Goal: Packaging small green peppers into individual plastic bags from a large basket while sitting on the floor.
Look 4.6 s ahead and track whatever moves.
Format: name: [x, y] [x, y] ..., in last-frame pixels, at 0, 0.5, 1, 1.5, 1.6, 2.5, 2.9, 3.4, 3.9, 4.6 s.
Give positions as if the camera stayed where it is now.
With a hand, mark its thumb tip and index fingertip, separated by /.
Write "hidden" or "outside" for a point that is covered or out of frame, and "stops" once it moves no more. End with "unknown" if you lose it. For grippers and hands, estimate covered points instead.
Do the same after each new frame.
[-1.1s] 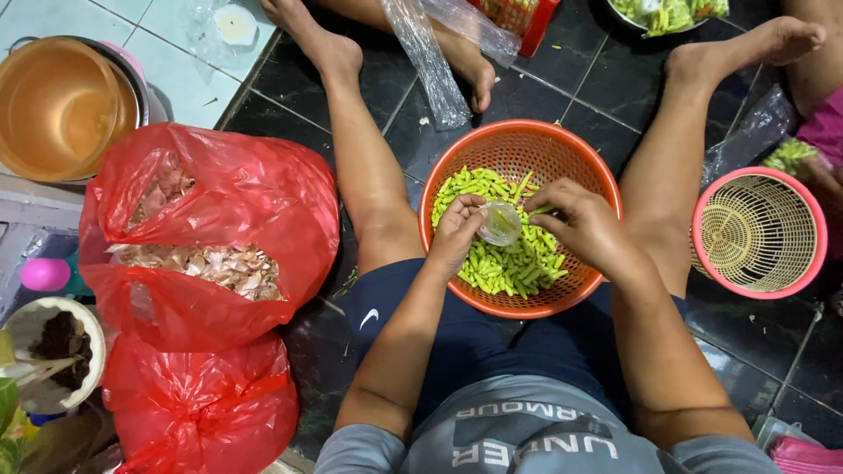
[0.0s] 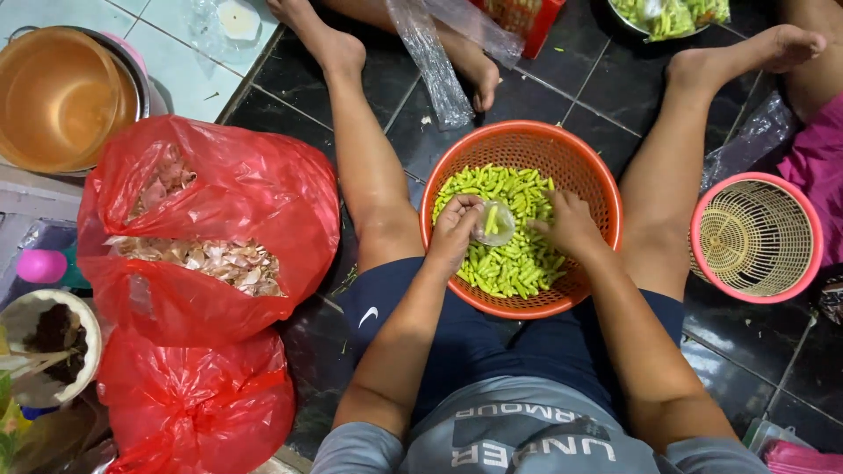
small clear plastic bag of peppers: [494, 224] [497, 222] [495, 221] [491, 225] [495, 230] [498, 225] [502, 229] [516, 216] [552, 208] [511, 285]
left hand: [479, 207]/[480, 203] [492, 213]/[482, 201] [489, 218]/[486, 204] [483, 216]/[491, 207] [490, 217]/[497, 208] [507, 230]/[495, 210] [508, 233]/[494, 211] [494, 207]/[496, 191] [534, 193]/[538, 179] [518, 272]/[515, 243]
right hand: [530, 220]/[544, 191] [531, 231]/[529, 214] [519, 229]/[512, 215] [510, 230]/[508, 222] [509, 229]/[506, 221] [507, 219]/[513, 209] [509, 225]/[513, 210] [543, 211]/[542, 198] [534, 264]/[583, 158] [511, 276]/[501, 239]

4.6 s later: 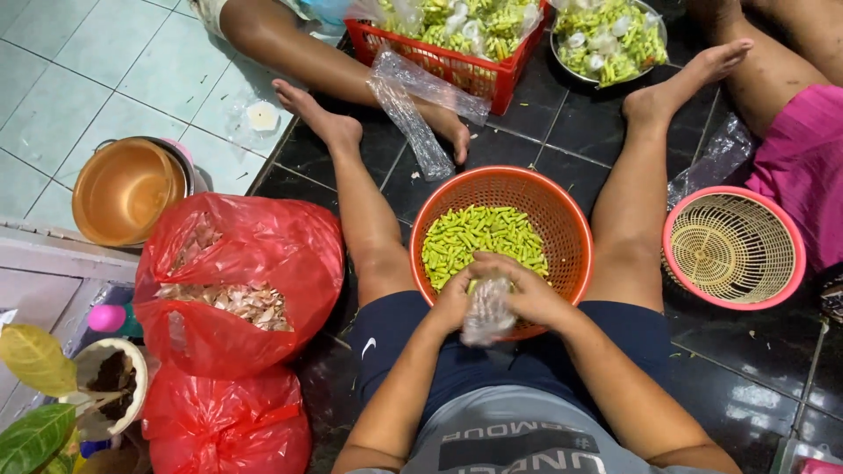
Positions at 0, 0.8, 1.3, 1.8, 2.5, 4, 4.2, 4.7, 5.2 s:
small clear plastic bag of peppers: [487, 309] [514, 282] [497, 291] [516, 242] [518, 277] [486, 246] [492, 235] [498, 227] [501, 233]
left hand: [494, 298]/[489, 272] [504, 303]/[490, 280] [480, 265]/[490, 275] [498, 272]/[500, 280] [504, 291]/[523, 246] [492, 277]/[498, 285] [485, 266]/[492, 277] [477, 267]/[486, 242] [484, 265]/[491, 237]
right hand: [485, 300]/[472, 268] [486, 285]/[471, 274] [474, 297]/[474, 288] [510, 277]/[505, 273] [505, 270]/[499, 255] [494, 272]/[494, 221] [488, 265]/[485, 247] [491, 265]/[490, 262] [482, 299]/[474, 258]

